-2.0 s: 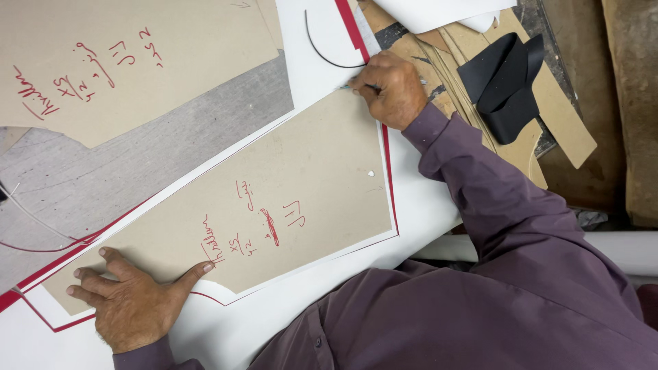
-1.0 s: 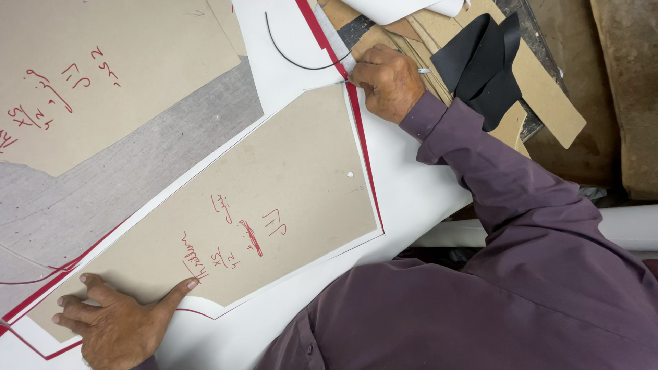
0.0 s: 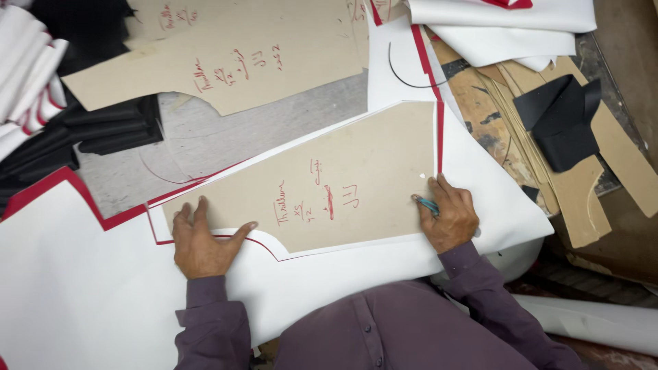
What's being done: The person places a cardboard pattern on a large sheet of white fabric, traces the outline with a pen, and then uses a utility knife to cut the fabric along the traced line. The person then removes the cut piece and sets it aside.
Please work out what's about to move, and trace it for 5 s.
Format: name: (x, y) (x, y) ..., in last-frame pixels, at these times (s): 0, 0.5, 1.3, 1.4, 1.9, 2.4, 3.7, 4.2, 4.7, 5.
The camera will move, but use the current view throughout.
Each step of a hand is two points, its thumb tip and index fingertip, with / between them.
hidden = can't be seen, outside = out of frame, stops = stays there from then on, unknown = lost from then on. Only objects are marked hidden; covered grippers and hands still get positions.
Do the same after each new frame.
cardboard pattern with yellow printed back: (321, 187) (321, 187) (321, 187) (319, 189) (329, 187) (401, 97) (361, 73) stops
teal utility knife: (428, 205) (432, 198) (443, 186) (457, 182) (449, 202) (506, 178) (427, 160) (439, 207) (437, 191) (444, 191)
cut red and white fabric panel: hidden hidden hidden hidden hidden (325, 205) (331, 190) (341, 182) (331, 192) (331, 187)
left hand: (252, 227)/(198, 203) (219, 225)/(164, 208) (221, 225)/(168, 212) (221, 225)/(168, 212) (220, 224)/(167, 212) (184, 220)/(159, 210) (242, 221)/(242, 224) (269, 175)/(258, 154) (243, 221)/(229, 212) (259, 223)/(249, 214)
right hand: (417, 198)/(432, 179) (419, 188)/(431, 174) (422, 184)/(441, 174) (428, 179)/(441, 172) (424, 194)/(424, 176) (484, 165)/(493, 146) (413, 159)/(418, 143) (418, 208)/(437, 186) (412, 198)/(443, 180) (420, 198)/(443, 185)

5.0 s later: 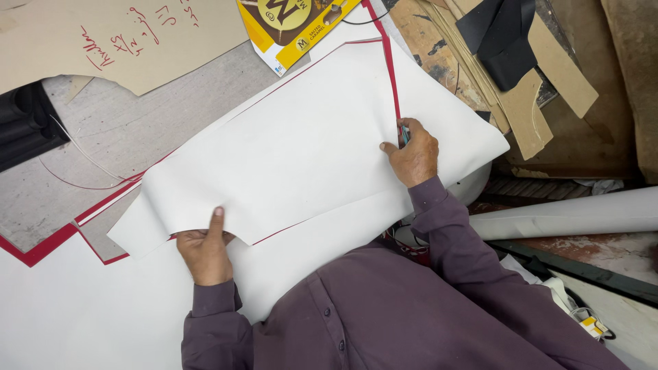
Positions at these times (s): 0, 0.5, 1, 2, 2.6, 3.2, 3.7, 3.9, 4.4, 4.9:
teal utility knife: (404, 134) (427, 114) (410, 154) (395, 162) (118, 189) (351, 109) (386, 20) (368, 14) (368, 40) (367, 97)
cut red and white fabric panel: (288, 154) (266, 148) (319, 152) (98, 39) stops
thin red and white fabric strip: (108, 201) (108, 201) (108, 201) (108, 201) (174, 141) (304, 100) (325, 100) (325, 100) (325, 100) (287, 123)
white and red fabric offcut: (362, 25) (362, 25) (362, 25) (362, 25) (362, 25) (362, 25) (362, 25) (345, 27) (336, 54) (327, 100)
left hand: (218, 211)/(204, 204) (202, 219)/(156, 205) (304, 201)/(261, 165) (57, 164)/(11, 146) (83, 252)/(60, 242) (78, 273)/(53, 263) (70, 272)/(48, 261) (68, 265)/(45, 255) (70, 272)/(50, 258) (71, 270)/(51, 254)
right hand: (382, 147)/(402, 128) (393, 127)/(394, 108) (382, 160)/(381, 150) (378, 165)/(369, 150) (134, 202)/(114, 185) (339, 123)/(338, 109) (356, 40)/(383, 4) (351, 27)/(361, 14) (350, 63)/(363, 57) (339, 126)/(365, 78)

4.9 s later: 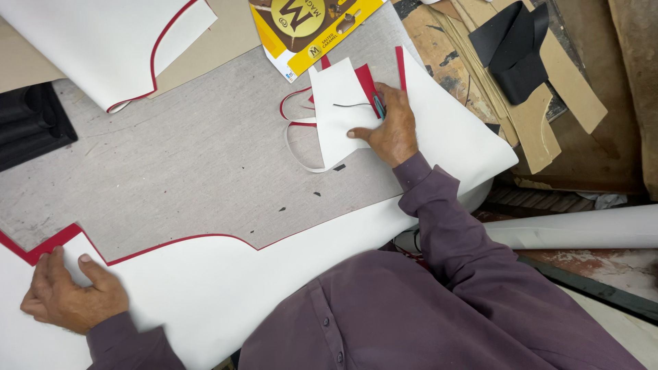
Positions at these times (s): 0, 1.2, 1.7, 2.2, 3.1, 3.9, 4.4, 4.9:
teal utility knife: (378, 106) (460, 247) (475, 167) (474, 103) (463, 103) (468, 47) outside (447, 68)
large white and red fabric sheet: (216, 293) (216, 293) (216, 293) (216, 298) (212, 288) (202, 252) (207, 250) (216, 246)
white and red fabric offcut: (341, 108) (446, 264) hidden hidden hidden hidden hidden hidden
left hand: (77, 267)/(58, 251) (98, 258)/(61, 248) (95, 250)/(60, 239) (101, 250)/(55, 235) (63, 256)/(54, 251) outside unknown
right hand: (349, 133)/(377, 87) (474, 255)/(460, 245) (456, 169)/(463, 156) (438, 129)/(460, 91) (438, 105)/(445, 88) unknown

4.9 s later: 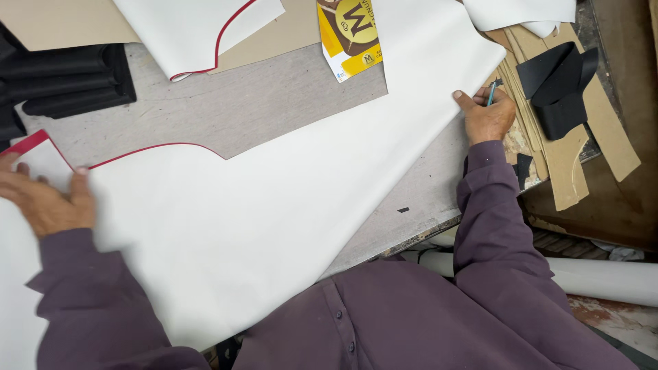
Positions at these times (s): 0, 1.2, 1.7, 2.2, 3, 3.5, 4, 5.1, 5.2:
teal utility knife: (491, 95) (484, 92) (485, 92) (485, 92) (479, 91) hidden hidden (474, 92) (475, 91)
large white and red fabric sheet: (242, 226) (177, 243) (177, 243) (177, 243) (177, 243) (177, 243) (171, 244) (192, 229) (191, 228)
left hand: (86, 165)/(21, 152) outside outside (322, 282)/(309, 240) (250, 249)/(237, 225) outside (25, 183)/outside (34, 151)/outside (50, 164)/(4, 149)

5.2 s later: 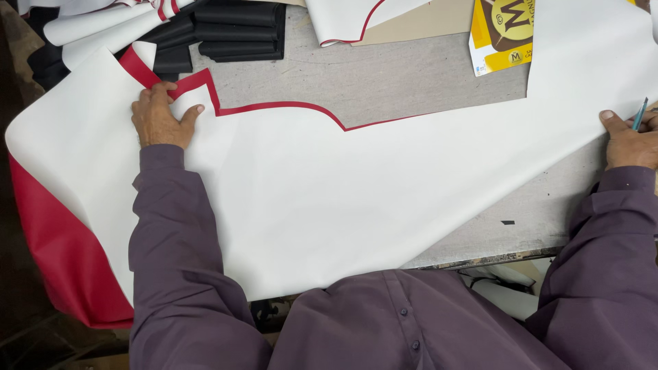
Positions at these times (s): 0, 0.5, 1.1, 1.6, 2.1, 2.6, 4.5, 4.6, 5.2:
teal utility knife: (640, 115) (642, 117) (647, 116) (640, 113) (524, 94) (496, 81) hidden (312, 161) (449, 79)
large white and red fabric sheet: (303, 185) (312, 191) (323, 192) (331, 181) stops
cut red and white fabric panel: (347, 18) (347, 18) (347, 18) (347, 18) (347, 18) (347, 18) hidden (331, 18) (390, 57)
left hand: (205, 100)/(178, 79) (207, 95)/(189, 74) (221, 92)/(205, 81) (377, 198)/(330, 147) (379, 198)/(330, 145) (380, 199)/(330, 149) (300, 176)/(302, 146) (257, 173)/(290, 142) (340, 145)/(310, 120)
right hand: (605, 103)/(630, 101) (608, 104)/(627, 107) (611, 100)/(633, 109) (607, 106)/(630, 109) (497, 102)/(519, 76) (477, 94)/(498, 62) unknown

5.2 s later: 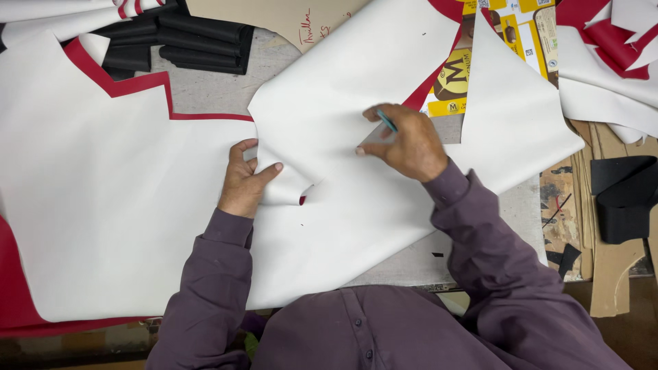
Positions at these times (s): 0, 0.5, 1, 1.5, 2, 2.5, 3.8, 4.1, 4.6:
teal utility knife: (387, 121) (431, 96) (422, 204) (450, 269) (492, 181) (519, 170) (518, 166) (518, 164) hidden
cut red and white fabric panel: (344, 92) (361, 89) (348, 143) (291, 220) (294, 218) (311, 222) (329, 210) (335, 196) (337, 205)
left hand: (287, 166)/(262, 139) (336, 193)/(339, 168) (229, 202)/(191, 167) (208, 262)/(154, 262) (186, 268)/(187, 273) (205, 285)/(192, 276) (227, 266)/(221, 263) (201, 283)/(185, 282) (244, 325)/(243, 309)
right hand: (352, 156)/(356, 120) (371, 103)/(369, 85) (463, 123)/(429, 130) (421, 248)/(420, 259) (470, 182)/(472, 177) (485, 174)/(484, 168) (492, 173)/(491, 166) (494, 175)/(487, 164) (471, 169)/(467, 161)

